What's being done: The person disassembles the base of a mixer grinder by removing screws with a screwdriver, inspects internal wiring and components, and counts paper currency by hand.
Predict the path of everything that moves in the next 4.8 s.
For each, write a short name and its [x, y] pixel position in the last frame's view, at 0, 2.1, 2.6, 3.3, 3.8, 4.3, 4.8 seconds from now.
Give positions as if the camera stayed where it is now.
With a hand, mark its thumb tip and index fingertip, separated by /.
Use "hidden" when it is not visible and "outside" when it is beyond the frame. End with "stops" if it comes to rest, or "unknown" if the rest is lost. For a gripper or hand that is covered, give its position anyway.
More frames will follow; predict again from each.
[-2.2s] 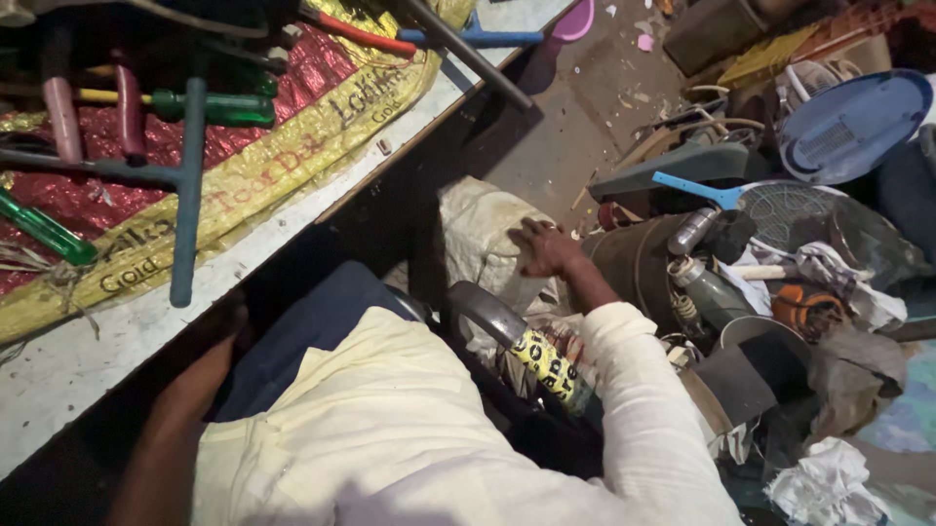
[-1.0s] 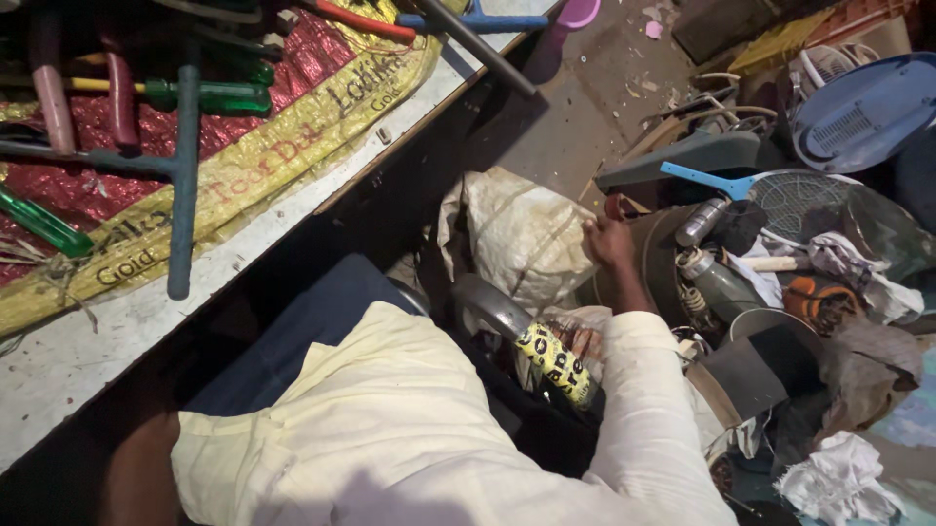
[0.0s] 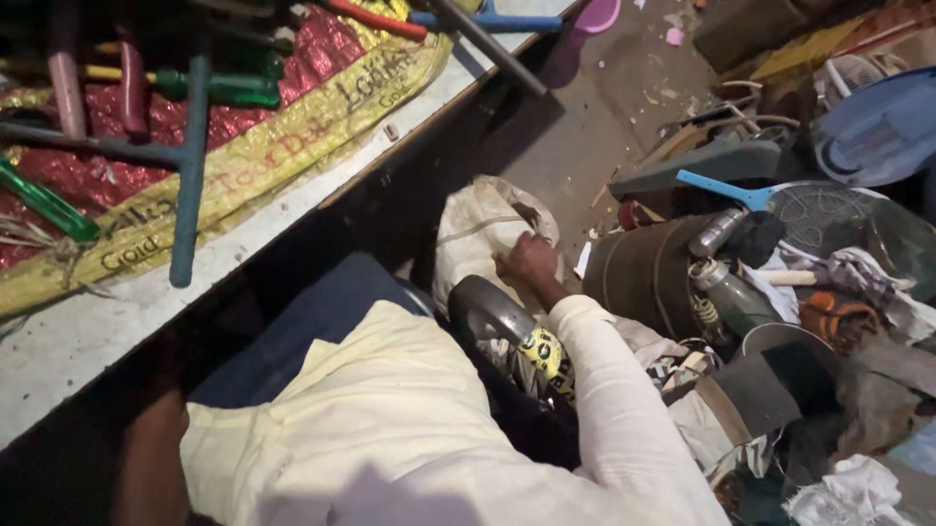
white woven sack: [490, 237] [638, 191] outside [849, 282] stops
right hand: [496, 257]/[526, 242] [680, 209]/[689, 197] outside [589, 232]/[584, 226] [484, 317]/[469, 292] [477, 321]/[474, 305] [499, 323]/[491, 310]

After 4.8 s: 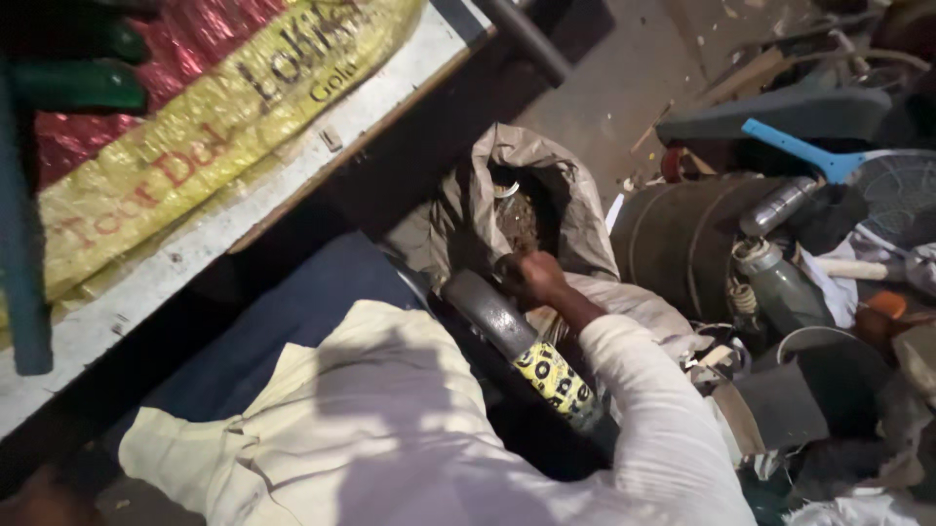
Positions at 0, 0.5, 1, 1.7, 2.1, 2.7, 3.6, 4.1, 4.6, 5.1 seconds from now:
short yellow wire piece: hidden hidden [463, 254] hidden hidden outside hidden hidden outside hidden
left hand: [83, 437]/[77, 435] [129, 436]/[113, 423] [74, 485]/[29, 480] outside outside outside outside outside outside outside
right hand: [505, 285]/[499, 270] [529, 255]/[521, 245] [488, 287]/[443, 269] [222, 370]/[151, 384] [52, 293]/outside outside outside outside [14, 437]/outside [586, 233]/[584, 215]

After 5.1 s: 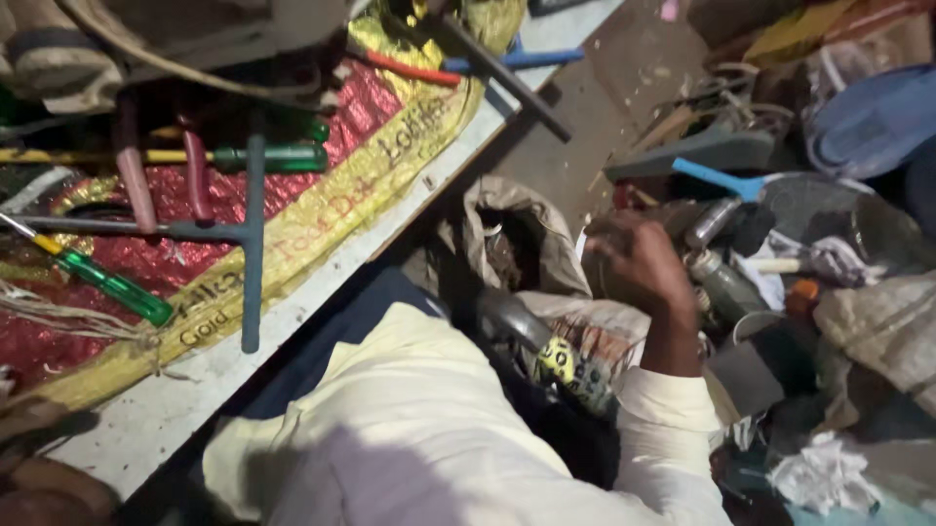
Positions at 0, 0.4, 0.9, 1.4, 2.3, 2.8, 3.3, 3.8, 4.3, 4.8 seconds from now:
round tan disc: [158, 369] [272, 345] [331, 322] [356, 303] [74, 40] outside stops
small white plastic part: hidden outside outside [17, 394] hidden hidden hidden hidden hidden hidden
left hand: [0, 452]/[13, 419] [236, 387]/[244, 354] [187, 380]/[137, 374] [105, 377]/[39, 352] [252, 399]/[168, 371] [112, 475]/[35, 480] [132, 489]/outside outside outside [236, 503]/[207, 474]
right hand: [589, 244]/[584, 230] [444, 284]/[433, 262] [343, 329]/[316, 326] [352, 318]/[349, 299] [203, 263]/[172, 239] unknown

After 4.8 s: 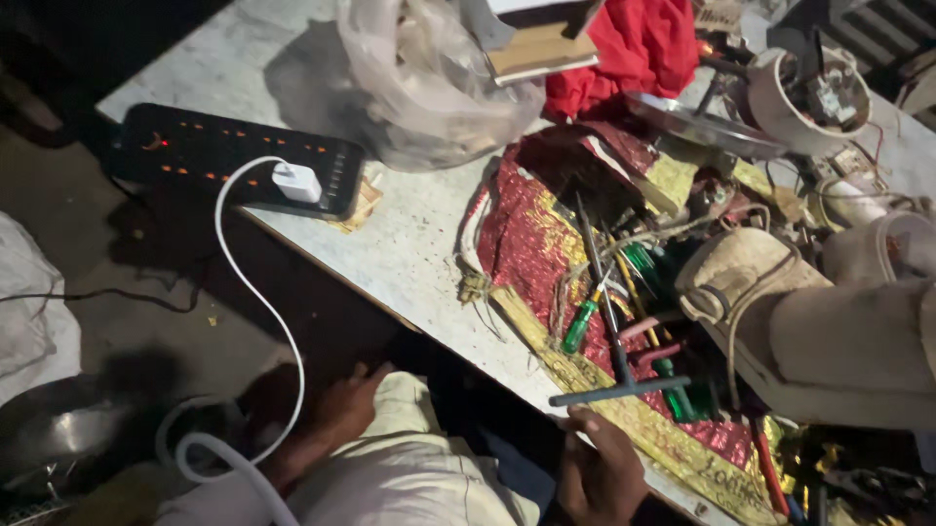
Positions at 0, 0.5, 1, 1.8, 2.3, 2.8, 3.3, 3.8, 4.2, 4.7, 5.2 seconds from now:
black power strip with white charger: [238, 161] [238, 161] [238, 161] [235, 140] [232, 105] [233, 129] [218, 142] stops
folded banknotes: [363, 203] [363, 203] [363, 203] [341, 204] [357, 178] [419, 236] [372, 344] [389, 358] [390, 369] [406, 381] [410, 369]
left hand: [363, 397]/[384, 370] [332, 449]/[329, 449] [156, 250]/[124, 235] [199, 196]/[206, 90] [211, 162]/[186, 51] [216, 177]/[202, 73] [304, 384]/[335, 324] [365, 347]/[401, 350] [370, 334]/[420, 342] [385, 349]/[449, 379] [384, 372]/[434, 352]
right hand: [574, 433]/[597, 416] [541, 449]/[545, 427] [441, 284]/[426, 256] [368, 191]/[385, 149] [377, 189]/[387, 163] [418, 252]/[429, 231] [384, 350]/[384, 326] [417, 339]/[414, 303] [380, 408]/[393, 290] [381, 419]/[396, 310] [375, 402]/[414, 305]

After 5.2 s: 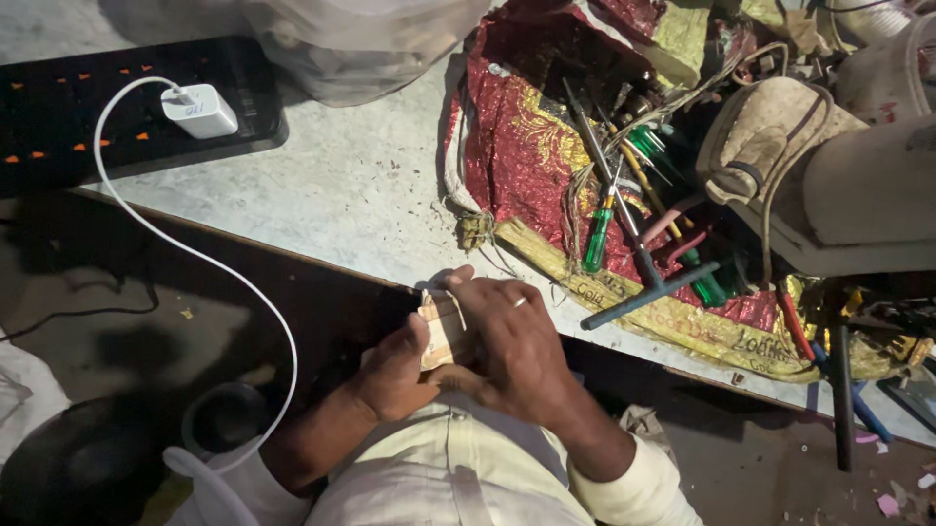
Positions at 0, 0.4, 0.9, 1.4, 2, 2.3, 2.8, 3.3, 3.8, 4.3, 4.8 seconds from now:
folded banknotes: [443, 329] [474, 317] [530, 376] hidden hidden hidden hidden hidden hidden hidden hidden
left hand: [418, 339]/[454, 299] [463, 349]/[481, 291] [498, 352]/[511, 332] [414, 278]/[411, 257] [430, 292]/[424, 265] [429, 298]/[422, 277] [439, 312]/[435, 290] [441, 315]/[436, 296] [440, 313]/[440, 293] [453, 315]/[454, 294] [444, 308]/[444, 287]
right hand: [431, 384]/[454, 278] [488, 318]/[509, 274] [509, 365]/[515, 330] [588, 411]/[593, 392] outside [927, 446]/outside [549, 498]/[553, 495] [547, 483]/[549, 483] [550, 492]/[552, 494] [538, 478]/[539, 482] outside

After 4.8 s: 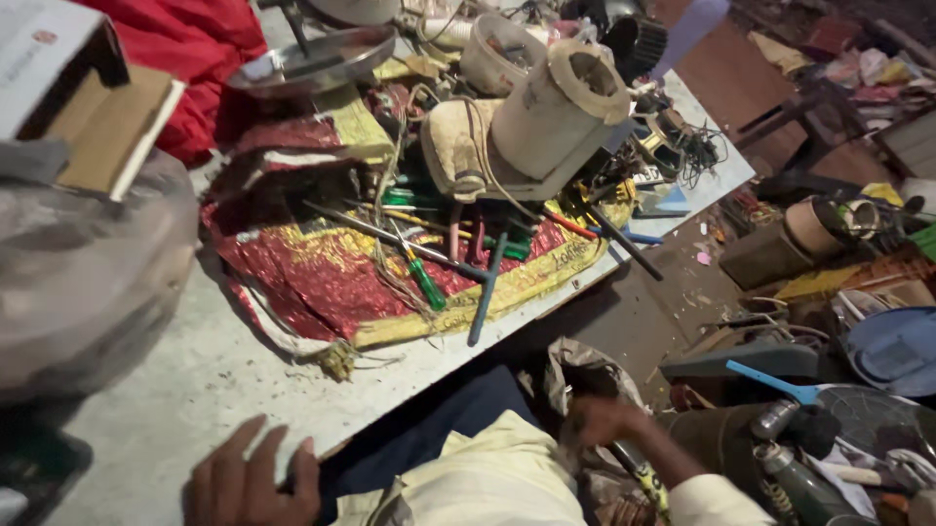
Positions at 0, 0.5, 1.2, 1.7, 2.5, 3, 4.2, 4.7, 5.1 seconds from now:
cream mixer grinder with blue base: [524, 131] [524, 131] [527, 137] [521, 147] [283, 320] [237, 254] [200, 250] [192, 258] [216, 246]
left hand: [303, 445]/[286, 433] [352, 416]/[339, 405] [329, 382]/[321, 375] [324, 381]/[313, 374] [353, 429]/[243, 425] [297, 367]/[193, 342] [181, 322]/[58, 318] [179, 349]/[61, 343] [185, 374]/[91, 323]
right hand: [568, 447]/[569, 447] [574, 117]/[612, 84] [569, 85]/[591, 66] [591, 84]/[626, 77] [195, 255]/[261, 202] [376, 182]/[378, 140] [431, 294]/[438, 272] stops

